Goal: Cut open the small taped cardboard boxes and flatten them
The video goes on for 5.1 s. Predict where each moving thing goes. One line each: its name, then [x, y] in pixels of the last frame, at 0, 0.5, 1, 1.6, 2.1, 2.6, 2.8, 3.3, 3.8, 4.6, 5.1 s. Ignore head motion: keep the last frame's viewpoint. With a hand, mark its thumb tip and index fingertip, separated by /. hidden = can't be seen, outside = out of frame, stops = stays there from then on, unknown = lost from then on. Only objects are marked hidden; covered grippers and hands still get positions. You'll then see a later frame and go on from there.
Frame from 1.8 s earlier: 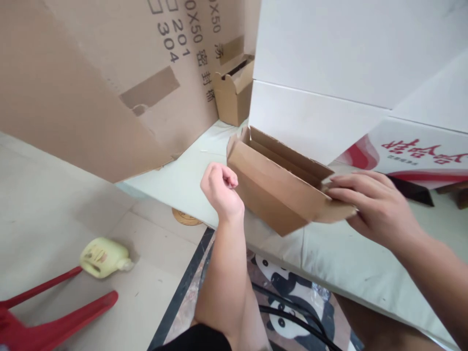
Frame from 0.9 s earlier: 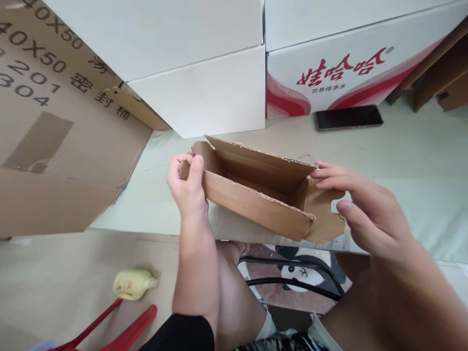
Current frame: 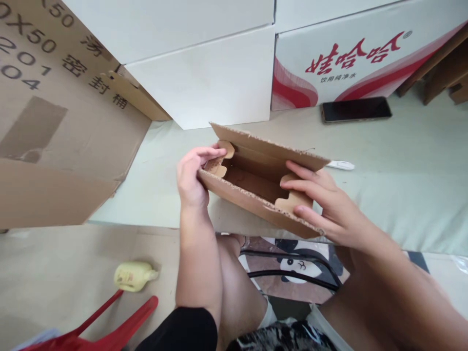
small taped cardboard box: [260, 182] [261, 183] [260, 187] [254, 183] [282, 176] [299, 151] [303, 158] [306, 167] [279, 170] [284, 171] [306, 180]
white utility knife: [341, 165] [341, 165] [341, 165] [341, 165] [341, 165] [341, 165] [341, 165] [341, 165] [341, 165] [351, 145] [417, 114]
left hand: [200, 150]/[216, 155] [220, 150]/[204, 141] [218, 153]/[217, 153] [210, 153]/[207, 152] unknown
right hand: [293, 206]/[282, 186] [307, 209]/[329, 157] [290, 211]/[280, 198] [294, 220]/[300, 161] [356, 219]/[361, 152] [324, 197]/[324, 150] [351, 180]/[350, 134] [339, 172]/[348, 132] [306, 196]/[298, 159] [348, 153]/[353, 142] outside/[441, 114]

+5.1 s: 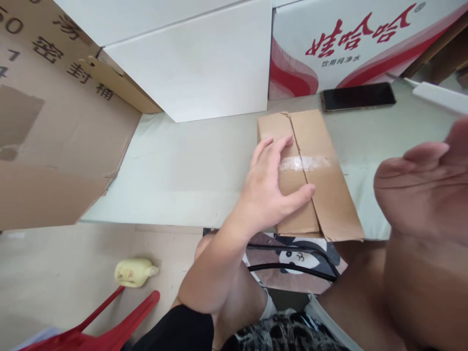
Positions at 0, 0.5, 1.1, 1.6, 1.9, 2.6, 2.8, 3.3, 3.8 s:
white utility knife: [435, 95] [406, 151] [376, 212] [364, 225] [365, 230] [371, 227] [365, 226] [378, 231] [388, 237]
left hand: [315, 189]/[299, 140] [318, 193]/[301, 143] [317, 192]/[300, 145] [290, 183]/[298, 143] [288, 182]/[296, 144] [288, 183]/[298, 144] [289, 183]/[298, 142] [292, 186]/[300, 144] [292, 185]/[300, 144]

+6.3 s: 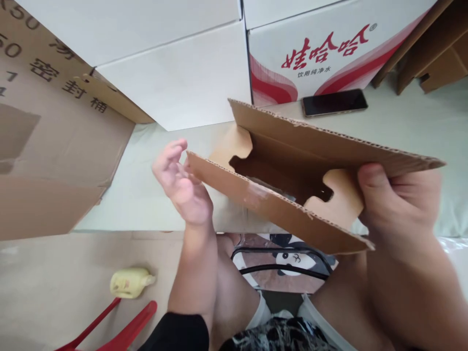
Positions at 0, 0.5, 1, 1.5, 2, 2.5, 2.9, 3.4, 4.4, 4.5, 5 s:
small taped cardboard box: [292, 180] [287, 185] [290, 182] [277, 165] [259, 160] [258, 166] [284, 139] [268, 142] [282, 149] [281, 148] [320, 105]
left hand: [187, 183]/[185, 153] [227, 200]/[236, 186] [225, 205]/[208, 176] [231, 193]/[202, 162] [205, 151]/[212, 152] [202, 148]/[213, 151] [238, 173]/[223, 136] [245, 168]/[210, 135] [240, 199]/[256, 175] [245, 196]/[256, 175] [251, 145]/[231, 136]
right hand: [353, 167]/[339, 160] [352, 166]/[358, 169] [412, 190]/[343, 192] [390, 157]/[389, 136] [304, 175]/[315, 140] [316, 165]/[310, 150] [326, 150]/[325, 168] [309, 164]/[305, 166] [324, 158]/[322, 157] [321, 160]/[318, 157] [365, 158]/[360, 149]

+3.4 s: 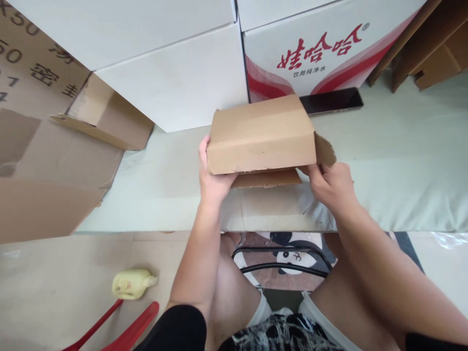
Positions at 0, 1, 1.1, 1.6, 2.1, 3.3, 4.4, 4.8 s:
small taped cardboard box: [265, 141] [282, 147] [282, 145] [339, 95] hidden outside outside outside
stack of flattened cardboard boxes: [423, 47] [423, 47] [423, 47] [423, 47] hidden outside outside outside
left hand: [243, 168]/[208, 135] [239, 198]/[254, 175] [243, 195]/[255, 175] [248, 145]/[229, 136] [316, 120]/[304, 106] [444, 61]/[451, 41] outside/[457, 91] [462, 50]/[424, 68]
right hand: [305, 162]/[302, 164] [320, 156]/[318, 155] [317, 158]/[315, 155] [359, 156]/[355, 146] outside outside [440, 103]/[447, 92] outside/[465, 97]

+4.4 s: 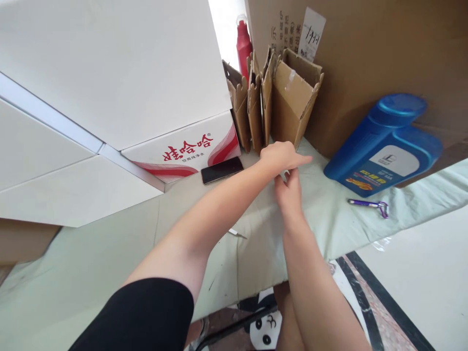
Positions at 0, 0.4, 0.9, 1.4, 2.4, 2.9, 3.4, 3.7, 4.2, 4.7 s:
small taped cardboard box: [294, 100] [288, 97] [215, 154] [97, 244] stops
small brown cardboard box: [26, 244] [26, 244] [26, 244] [26, 244] [26, 244] [26, 244] [14, 240] [30, 235] [55, 244] [143, 268]
stack of flattened cardboard boxes: [250, 105] [252, 107] [216, 139] [159, 190] stops
left hand: [306, 157]/[289, 160] [280, 137]/[274, 144] unknown
right hand: [275, 174]/[281, 163] [284, 175]/[288, 167] stops

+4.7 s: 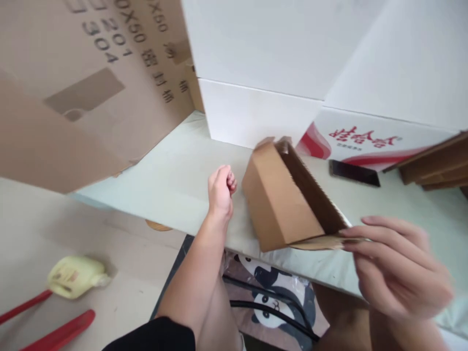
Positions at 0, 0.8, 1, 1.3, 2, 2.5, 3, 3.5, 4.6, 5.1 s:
small brown cardboard box: [287, 200] [267, 207] [264, 206] [273, 201] [279, 197] [274, 197] [268, 198] [273, 198] [274, 199] [300, 207]
left hand: [231, 165]/[225, 180] [297, 185]/[283, 163] [283, 185]/[277, 168] unknown
right hand: [350, 256]/[341, 255] [337, 275]/[319, 269] [340, 273]/[323, 269] [344, 256]/[330, 248] [336, 232]/[342, 211] [334, 238]/[341, 218] [326, 235]/[326, 217] [319, 234]/[307, 225] [313, 240]/[316, 220] [335, 268]/[327, 248]

